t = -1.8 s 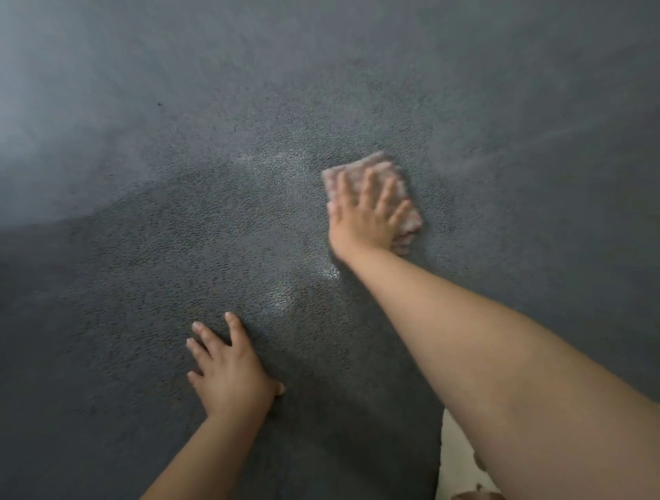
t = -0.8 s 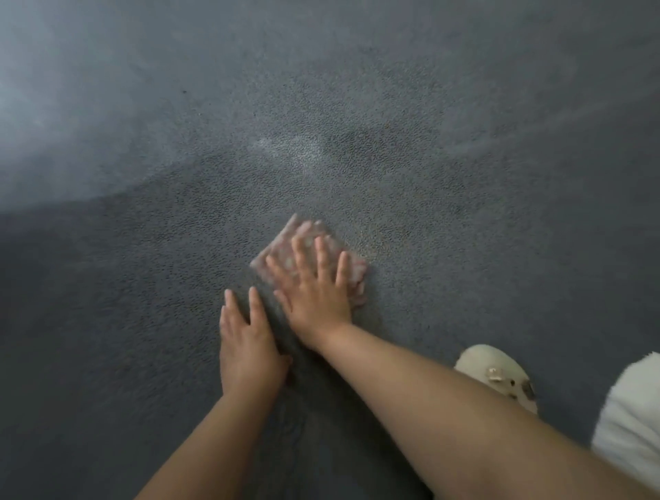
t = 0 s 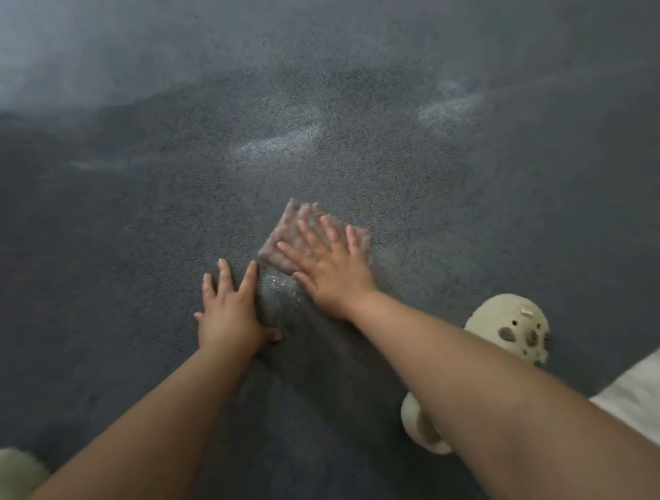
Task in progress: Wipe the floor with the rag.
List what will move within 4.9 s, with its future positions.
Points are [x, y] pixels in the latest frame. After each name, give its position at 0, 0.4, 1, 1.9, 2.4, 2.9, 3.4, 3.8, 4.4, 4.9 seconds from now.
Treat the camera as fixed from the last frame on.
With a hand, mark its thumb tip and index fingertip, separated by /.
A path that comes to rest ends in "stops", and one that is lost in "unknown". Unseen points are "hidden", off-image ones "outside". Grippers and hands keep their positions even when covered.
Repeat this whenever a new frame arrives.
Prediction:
pinkish-brown folded rag: [316, 243] [396, 253] [456, 273] [393, 229] [404, 119] [463, 177] [345, 329] [392, 291] [420, 319] [502, 307]
left hand: [281, 333]/[248, 255] [260, 354]/[244, 271] [260, 385]/[235, 306] [324, 296]/[308, 221] [319, 293]/[306, 224] [313, 297]/[305, 226] [261, 391]/[235, 312] [251, 417]/[225, 347] [240, 397]/[224, 351] [366, 382]/[347, 329]
right hand: [293, 266]/[283, 231] [360, 249]/[378, 221] [422, 270]/[448, 245] [359, 233]/[366, 205] [374, 118]/[380, 93] [439, 176]/[457, 155] [309, 359]/[323, 320] [363, 299]/[383, 265] [399, 329]/[410, 291] [479, 315]/[496, 286]

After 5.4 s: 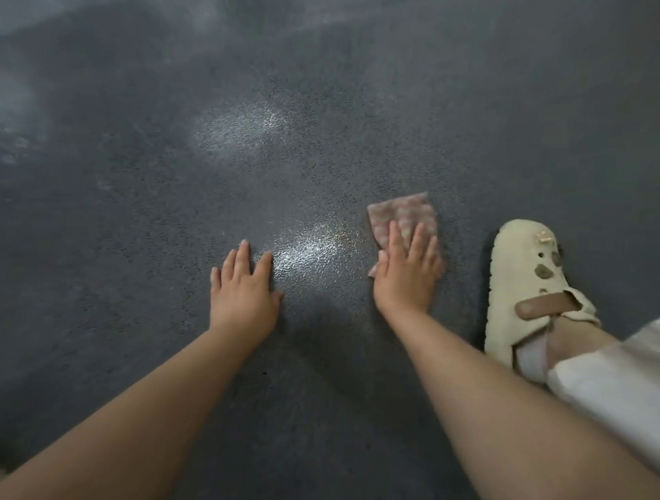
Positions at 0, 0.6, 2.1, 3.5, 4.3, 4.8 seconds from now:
pinkish-brown folded rag: [404, 235] [355, 248] [331, 219] [135, 388] [115, 423] [157, 351]
left hand: [282, 280]/[266, 239] [404, 279]/[390, 229] [352, 241]/[350, 202] [160, 423]/[144, 360] [126, 465]/[109, 387] [173, 376]/[178, 327]
right hand: [382, 250]/[397, 218] [432, 279]/[434, 266] [445, 275]/[441, 263] [192, 411]/[196, 358] [172, 458]/[181, 404] [189, 372]/[190, 334]

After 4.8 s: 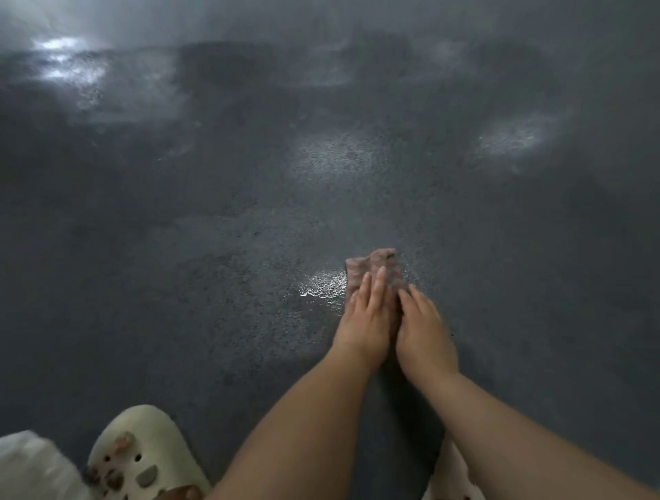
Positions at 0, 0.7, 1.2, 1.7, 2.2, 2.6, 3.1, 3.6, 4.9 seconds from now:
pinkish-brown folded rag: [373, 287] [280, 208] [213, 207] [343, 287] [217, 279] [161, 319] [189, 287] [219, 223] [171, 121]
left hand: [390, 308]/[387, 275] [318, 223]/[299, 190] [236, 225]/[220, 197] [342, 318]/[344, 290] [229, 298]/[219, 256] [131, 350]/[134, 272] [122, 315]/[132, 251] [121, 304]/[123, 251] [80, 248]/[69, 176]
right hand: [404, 309]/[401, 282] [381, 279]/[384, 264] [383, 276]/[383, 263] [394, 302]/[400, 277] [313, 293]/[318, 266] [195, 324]/[215, 282] [186, 293]/[194, 250] [186, 238]/[195, 205] [145, 120]/[151, 97]

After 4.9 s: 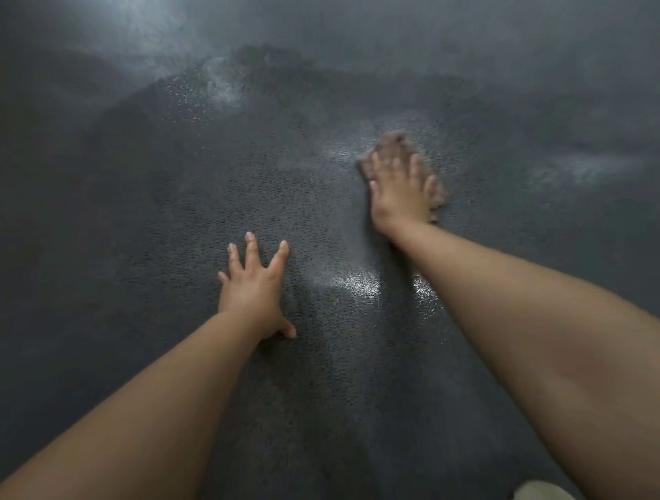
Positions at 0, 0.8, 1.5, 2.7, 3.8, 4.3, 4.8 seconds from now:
pinkish-brown folded rag: [402, 180] [255, 209] [182, 322] [169, 368] [192, 276] [195, 209] [89, 281]
left hand: [298, 334]/[282, 236] [293, 329]/[252, 240] [182, 411]/[130, 330] [179, 372]/[179, 331] [241, 277]/[220, 236] [238, 197]/[201, 166] [128, 260]/[91, 235]
right hand: [373, 176]/[379, 145] [232, 220]/[217, 191] [160, 346]/[142, 307] [255, 352]/[250, 320] [252, 357]/[256, 318] stops

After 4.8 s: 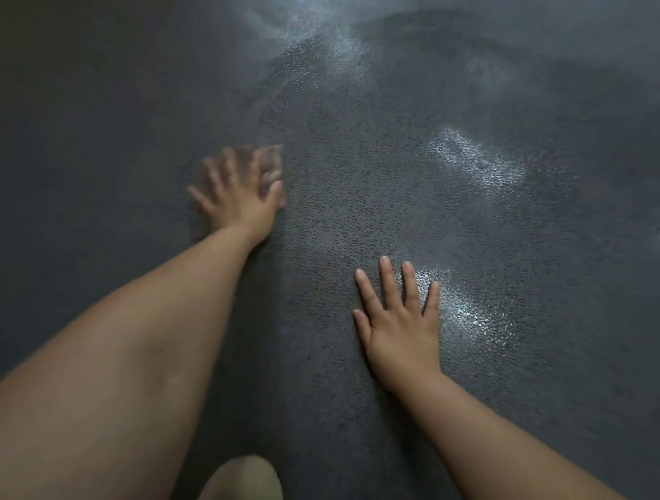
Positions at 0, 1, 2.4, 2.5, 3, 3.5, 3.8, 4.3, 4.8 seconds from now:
pinkish-brown folded rag: [239, 191] [214, 352] [286, 356] [226, 356] [371, 425] [250, 437] [407, 465] [293, 444] [443, 497]
left hand: [275, 182]/[252, 152] [256, 321]/[222, 298] [330, 362]/[310, 315] [270, 346]/[236, 312] [430, 478]/[426, 413] [306, 409]/[259, 383] outside/[459, 454] [360, 436]/[316, 392] outside/[389, 453]
right hand: [358, 306]/[366, 272] [440, 385]/[458, 343] [458, 392]/[462, 350] [458, 392]/[462, 350] [457, 394]/[463, 351] [459, 393]/[463, 350] [481, 405]/[484, 367] [460, 481]/[462, 439] outside/[422, 467]

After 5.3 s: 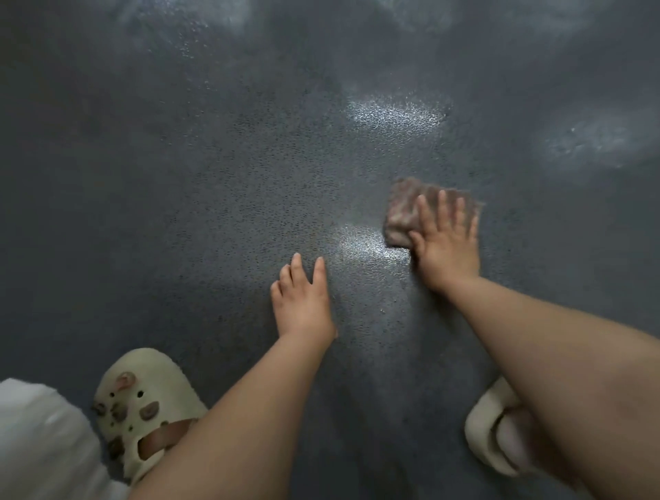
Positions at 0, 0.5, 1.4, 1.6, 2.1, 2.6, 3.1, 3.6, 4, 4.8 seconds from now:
pinkish-brown folded rag: [432, 219] [332, 223] [391, 276] [491, 283] [378, 257] [286, 278] [192, 312] [132, 269] [215, 325] [155, 253]
left hand: [331, 324]/[314, 250] [335, 326]/[302, 256] [335, 330]/[304, 257] [335, 330]/[303, 256] [328, 323]/[305, 254] [218, 334]/[202, 279] [208, 301]/[175, 276] [166, 240]/[128, 223] [249, 298]/[221, 289] [203, 230]/[162, 204]
right hand: [411, 230]/[423, 194] [301, 242]/[297, 209] [377, 301]/[374, 273] [457, 296]/[470, 270] [340, 277]/[354, 240] [268, 308]/[259, 276] [223, 317]/[208, 297] [248, 291]/[245, 257] [259, 290]/[249, 259] [232, 241]/[224, 209]

